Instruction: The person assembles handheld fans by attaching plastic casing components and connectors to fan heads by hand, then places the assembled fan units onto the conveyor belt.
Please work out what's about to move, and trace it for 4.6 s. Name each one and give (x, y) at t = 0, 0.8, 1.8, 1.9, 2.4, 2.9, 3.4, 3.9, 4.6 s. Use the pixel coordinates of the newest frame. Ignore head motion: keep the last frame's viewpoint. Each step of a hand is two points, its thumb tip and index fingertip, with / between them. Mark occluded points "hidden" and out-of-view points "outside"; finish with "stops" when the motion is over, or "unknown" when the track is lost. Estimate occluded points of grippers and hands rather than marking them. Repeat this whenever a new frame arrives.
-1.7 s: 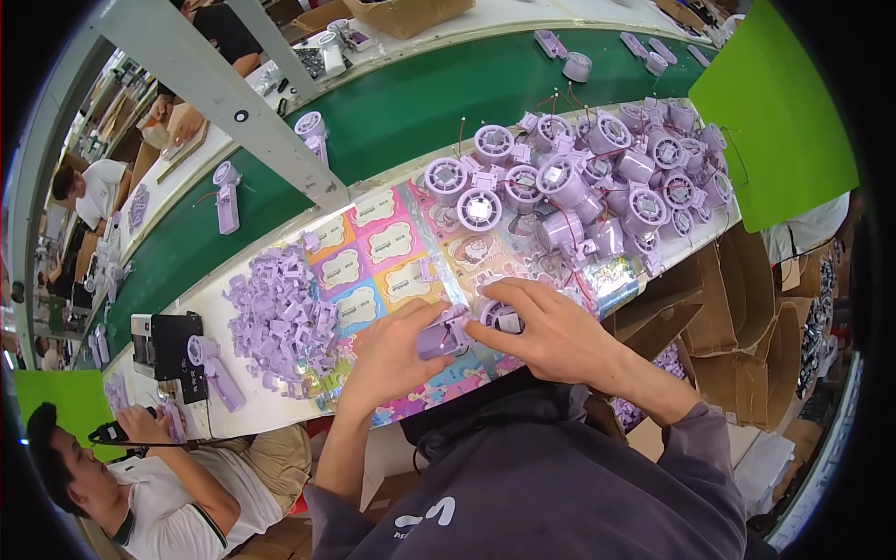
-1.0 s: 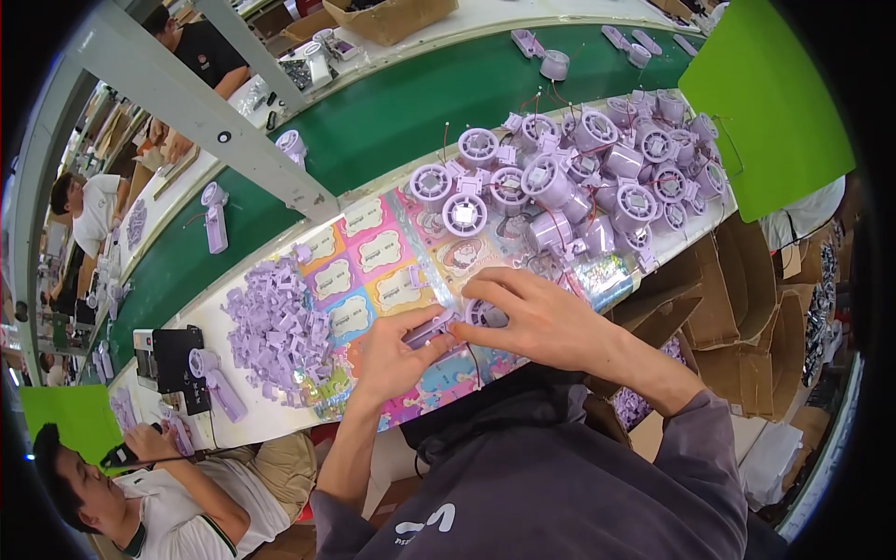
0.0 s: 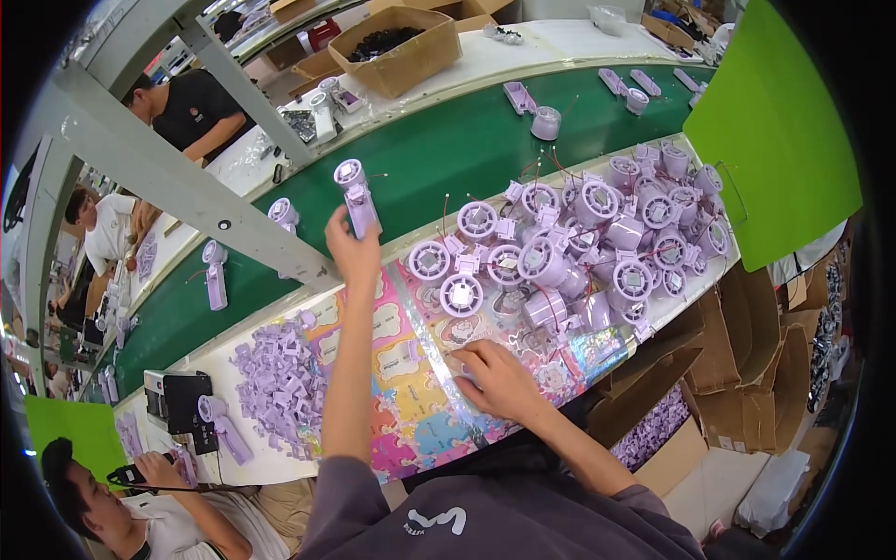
purple fan head with wires: (349, 175) (319, 194) stops
purple handle casing: (361, 213) (333, 228) stops
purple fan head with wires: (546, 122) (546, 122) (546, 122) (546, 122) (536, 124) (402, 321) (434, 409) (458, 418) (463, 436)
small purple plastic connector: hidden hidden hidden hidden hidden hidden (476, 373) (480, 383) (475, 404)
left hand: (375, 221)/(350, 210) (426, 362)/(433, 337) (487, 141)/(501, 129) (488, 140)/(506, 114) (505, 139)/(501, 112) (387, 311)/(382, 278) (435, 400)/(419, 365) (458, 406)/(448, 373) (462, 411)/(460, 406)
right hand: (463, 380)/(460, 355) (470, 377)/(468, 361) (467, 376)/(455, 351) (469, 375)/(452, 343) (468, 373)/(468, 353) (491, 363)/(482, 342) (473, 394)/(470, 367) (478, 399)/(470, 366) (469, 418)/(469, 396)

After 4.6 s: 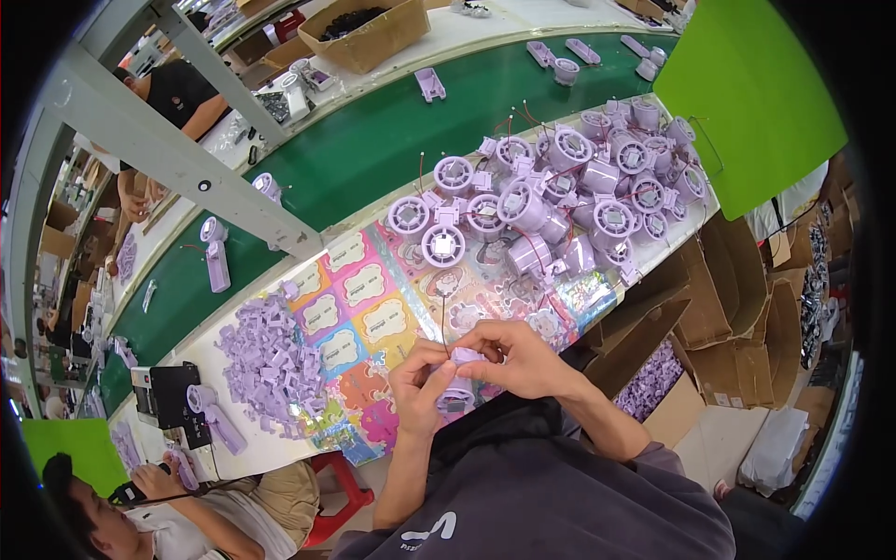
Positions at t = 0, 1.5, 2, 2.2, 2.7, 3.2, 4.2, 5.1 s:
purple fan head with wires: (455, 385) (480, 298) (482, 307) (489, 319) (457, 340) (475, 340) (336, 133) (301, 146)
purple handle casing: (430, 84) (414, 110) (417, 219) (402, 287) (414, 338) (423, 341) (352, 172) (313, 183)
small purple plastic connector: (463, 357) (452, 328) (459, 322) (470, 325) hidden hidden hidden hidden
left hand: (451, 366)/(449, 362) (399, 116)/(407, 103) (412, 254)/(408, 209) (409, 315)/(410, 262) (429, 367)/(434, 316) (451, 356)/(454, 327) (344, 152)/(343, 161) (337, 331)/(331, 314)
right hand: (459, 371)/(456, 349) (455, 346)/(465, 305) (463, 339)/(474, 299) (470, 338)/(487, 296) (488, 347)/(451, 312) (507, 339)/(461, 315) (472, 330)/(473, 326) (471, 329)/(471, 323)

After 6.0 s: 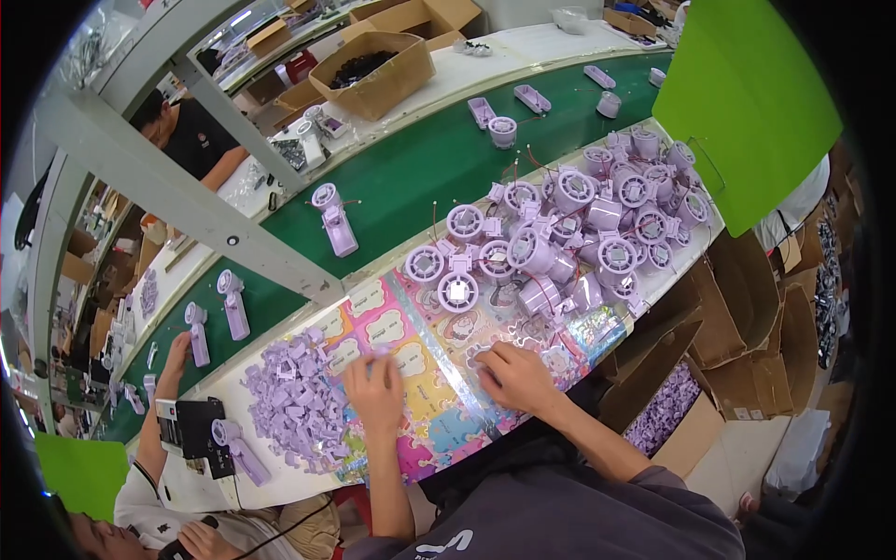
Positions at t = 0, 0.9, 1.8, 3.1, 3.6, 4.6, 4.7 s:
purple fan head with wires: (501, 132) (485, 136) (416, 375) (448, 414) (481, 381) (486, 363) (486, 363)
purple handle casing: (482, 112) (482, 112) (482, 112) (482, 112) (482, 112) (439, 150) (439, 152)
small purple plastic connector: (378, 356) (476, 375) (495, 346) (464, 382) (487, 356) (468, 375) (467, 372)
left hand: (396, 368)/(389, 360) (501, 156)/(484, 126) (422, 385)/(419, 340) (447, 389)/(451, 388) (461, 375)/(456, 345) (420, 167)/(422, 143) (427, 179)/(420, 154)
right hand: (483, 371)/(482, 362) (481, 383)/(473, 359) (493, 358)/(487, 336) (468, 398)/(456, 376) (458, 408)/(477, 359) (473, 393)/(478, 353) (473, 391)/(478, 351)

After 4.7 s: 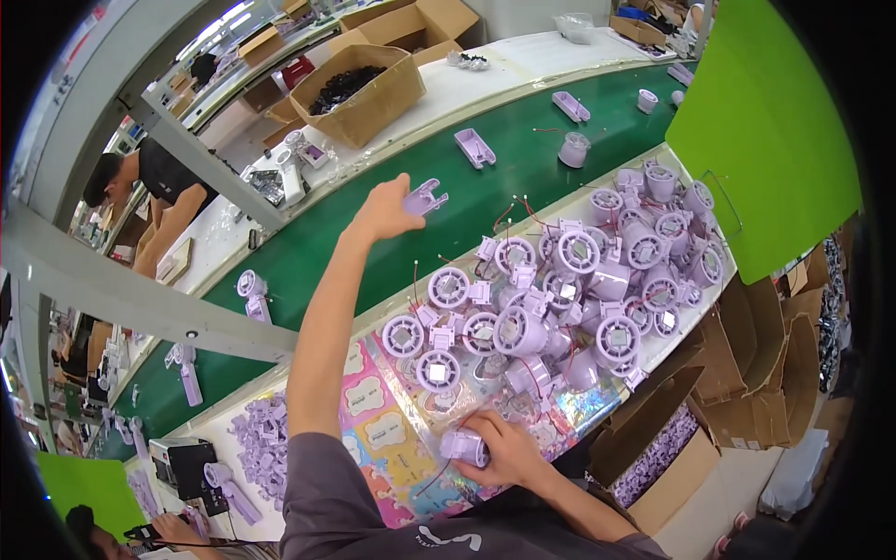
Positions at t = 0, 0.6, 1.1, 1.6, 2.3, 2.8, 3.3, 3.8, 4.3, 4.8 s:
purple fan head with wires: (466, 447) (492, 441) (464, 457) (456, 460) (334, 230) (298, 251) stops
purple handle casing: (423, 200) (392, 437) (417, 470) (409, 466) (335, 279) (312, 293) stops
purple handle casing: (475, 147) (475, 147) (475, 147) (475, 147) (475, 147) (475, 147) (426, 187) (368, 351) (374, 435) (413, 451)
purple fan head with wires: (438, 370) (438, 370) (438, 370) (438, 370) (438, 370) (438, 370) (438, 370) (438, 370) (456, 414) (462, 452)
small purple plastic connector: (449, 444) (467, 448) hidden hidden hidden hidden hidden hidden hidden hidden
left hand: (412, 225)/(405, 195) (398, 458)/(406, 401) (423, 484)/(429, 434) (436, 470)/(428, 440) (341, 268)/(334, 274) (366, 242)/(349, 211) (416, 196)/(425, 177) (375, 363)/(363, 329) (387, 445)/(376, 406) (427, 469)/(424, 428)
right hand: (456, 461)/(462, 424) (481, 452)/(491, 419) (495, 460)/(442, 436) (490, 458)/(434, 440) (466, 457)/(460, 446) (467, 456)/(465, 447) (461, 468)/(462, 459) (451, 433)/(454, 399) (467, 429)/(449, 394) (478, 462)/(444, 462)

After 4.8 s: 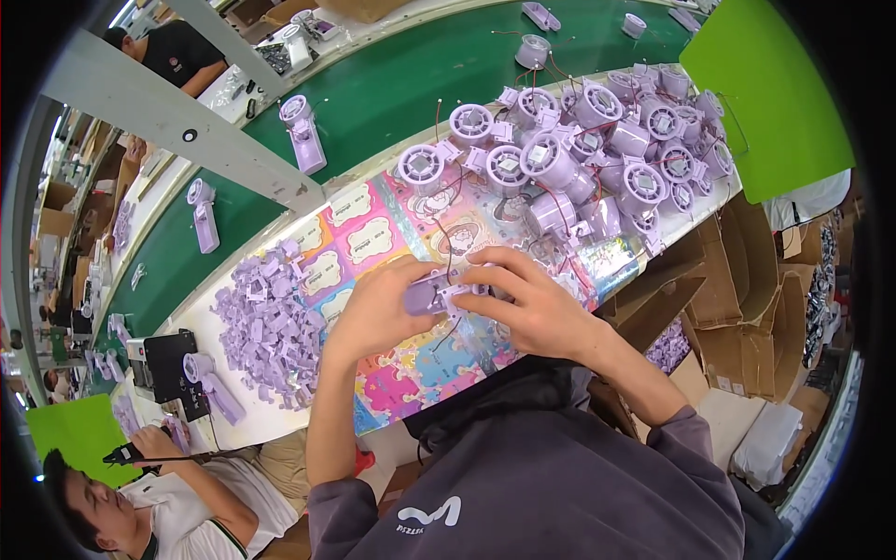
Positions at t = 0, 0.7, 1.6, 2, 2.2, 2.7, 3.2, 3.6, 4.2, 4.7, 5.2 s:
purple handle casing: (427, 294) (442, 284) (361, 117) (344, 125) stops
purple fan head with wires: (486, 290) (502, 281) (355, 74) (328, 86) stops
purple fan head with wires: (532, 52) (532, 52) (532, 52) (506, 51) (511, 67) (334, 198) (369, 341) (344, 336) (350, 332) (395, 334) (416, 340)
small purple plastic connector: hidden hidden hidden hidden hidden hidden hidden (332, 226) (375, 287) (415, 297) (433, 312)
left hand: (440, 321)/(437, 274) (464, 294)/(459, 262) (355, 102)/(334, 110) (501, 68)/(500, 39) (520, 72)/(514, 53) (387, 205)/(331, 177) (382, 326)/(363, 302) (330, 328)/(338, 306) (339, 320)/(341, 299) (412, 313)/(401, 297) (422, 321)/(418, 314)
right hand: (500, 309)/(466, 300) (510, 299)/(478, 288) (487, 294)/(478, 281) (485, 293)/(479, 281) (486, 290)/(481, 280) (486, 277)/(482, 271) (320, 268)/(298, 267) (351, 242)/(331, 236) (372, 294)/(370, 275) (412, 307)/(408, 284) (436, 323)/(425, 303)

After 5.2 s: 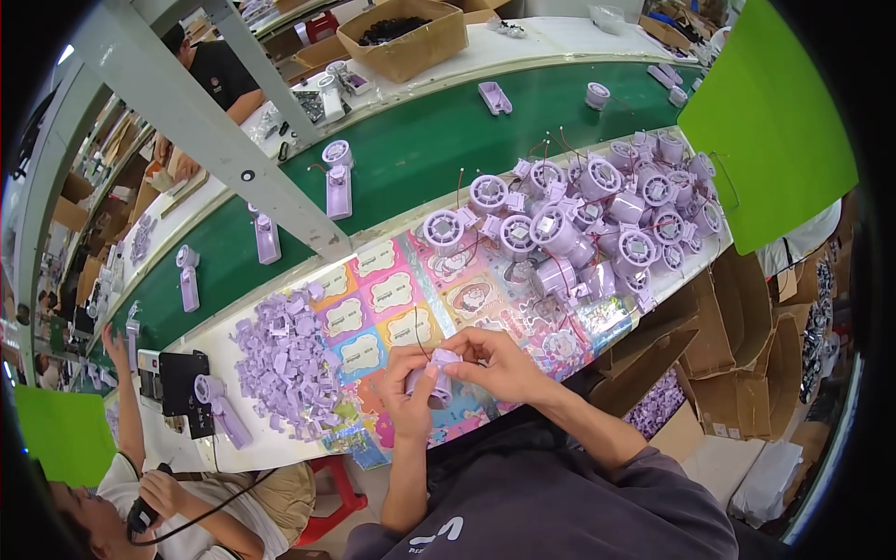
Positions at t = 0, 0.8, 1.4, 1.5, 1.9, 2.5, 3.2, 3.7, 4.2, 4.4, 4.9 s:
purple fan head with wires: (431, 382) (492, 334) (482, 354) (482, 353) (494, 342) (498, 352) (501, 347) (499, 346) (500, 334) (499, 326) (387, 148)
purple handle casing: (494, 97) (494, 97) (473, 110) (474, 115) (458, 167) (428, 351) (437, 351) (439, 350) (437, 344) (435, 338) (386, 196)
small purple plastic connector: (445, 360) (477, 315) (468, 329) (469, 328) (481, 323) hidden hidden hidden hidden hidden hidden
left hand: (434, 368)/(430, 361) (441, 218)/(434, 209) (455, 117)/(477, 102) (454, 119)/(473, 105) (437, 189)/(460, 156) (430, 380)/(440, 323) (459, 366)/(456, 335) (463, 372)/(453, 327) (458, 357)/(455, 324) (455, 345)/(455, 315) (383, 173)/(381, 186)
right hand: (447, 370)/(438, 352) (483, 353)/(497, 308) (478, 364)/(491, 318) (477, 363)/(490, 317) (491, 353)/(508, 310) (500, 369)/(483, 323) (513, 368)/(475, 325) (512, 359)/(481, 329) (517, 349)/(483, 319) (514, 337)/(482, 297) (498, 345)/(492, 333)

